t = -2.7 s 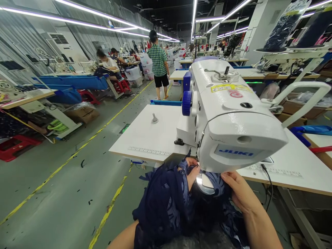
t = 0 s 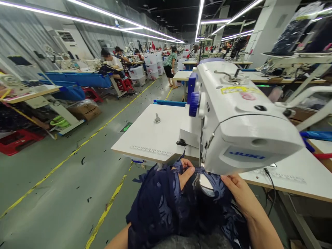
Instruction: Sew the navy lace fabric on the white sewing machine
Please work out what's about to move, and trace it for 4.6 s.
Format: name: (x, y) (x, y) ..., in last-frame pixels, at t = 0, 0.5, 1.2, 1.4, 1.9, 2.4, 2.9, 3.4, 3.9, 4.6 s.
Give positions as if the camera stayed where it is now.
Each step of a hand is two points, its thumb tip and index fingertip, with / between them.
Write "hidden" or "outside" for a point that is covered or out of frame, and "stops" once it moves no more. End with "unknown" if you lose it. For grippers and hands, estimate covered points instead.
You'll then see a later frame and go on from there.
navy lace fabric: (179, 205) (177, 200) (175, 208) (176, 211) (176, 214) (178, 215) (180, 204) (180, 196) (183, 198) (185, 206)
left hand: (195, 166)/(191, 168) (192, 166)/(187, 170) (195, 177)/(195, 186) (205, 190)/(205, 211) (218, 221)/(206, 245) (224, 234)/(214, 245) (202, 170)/(199, 169) (206, 174)/(203, 171) stops
right hand: (222, 175)/(216, 170) (223, 174)/(221, 182) (244, 211)/(254, 218) (233, 206)/(233, 202) (211, 214)/(203, 208) (217, 215)/(219, 225) (227, 163)/(225, 162) unknown

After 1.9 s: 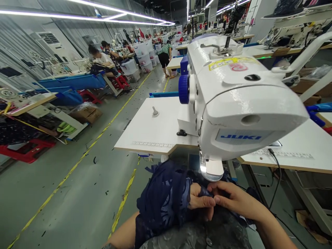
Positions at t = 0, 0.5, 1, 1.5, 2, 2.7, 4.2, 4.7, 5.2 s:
navy lace fabric: (179, 201) (181, 202) (183, 191) (182, 184) (185, 185) (187, 193) (187, 191) (188, 190) (191, 190)
left hand: (218, 204)/(209, 225) (224, 215)/(216, 225) (201, 158)/(199, 157) (205, 161)/(202, 159) (207, 162)/(203, 159) (207, 161)/(204, 159) (211, 160)/(206, 158) (211, 161)/(207, 158) unknown
right hand: (212, 197)/(205, 193) (218, 198)/(221, 207) (227, 148)/(225, 147) unknown

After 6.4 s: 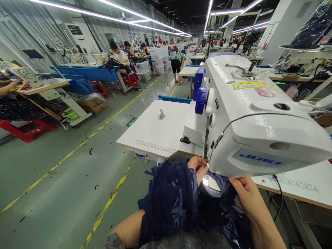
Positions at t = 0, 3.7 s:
navy lace fabric: (187, 202) (176, 209)
left hand: (206, 165)/(211, 165) (217, 217)/(218, 231)
right hand: (229, 175)/(226, 171) (218, 204)/(220, 208)

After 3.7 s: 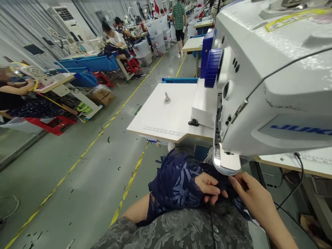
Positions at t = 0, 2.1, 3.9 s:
navy lace fabric: (188, 185) (196, 177) (196, 176)
left hand: (230, 192)/(230, 204) (222, 159)/(222, 150) (227, 156)/(227, 158)
right hand: (230, 181)/(232, 184) (251, 136)/(247, 140) (236, 156)/(230, 153)

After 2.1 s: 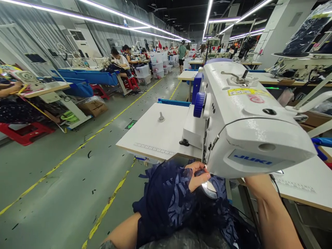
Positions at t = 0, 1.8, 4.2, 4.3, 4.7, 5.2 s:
left hand: (208, 181)/(208, 172) (211, 179)/(212, 181) unknown
right hand: (233, 160)/(230, 163) (221, 178)/(216, 175) (228, 178)/(226, 175) (228, 178)/(226, 174) (225, 178)/(221, 175) (224, 177)/(221, 171)

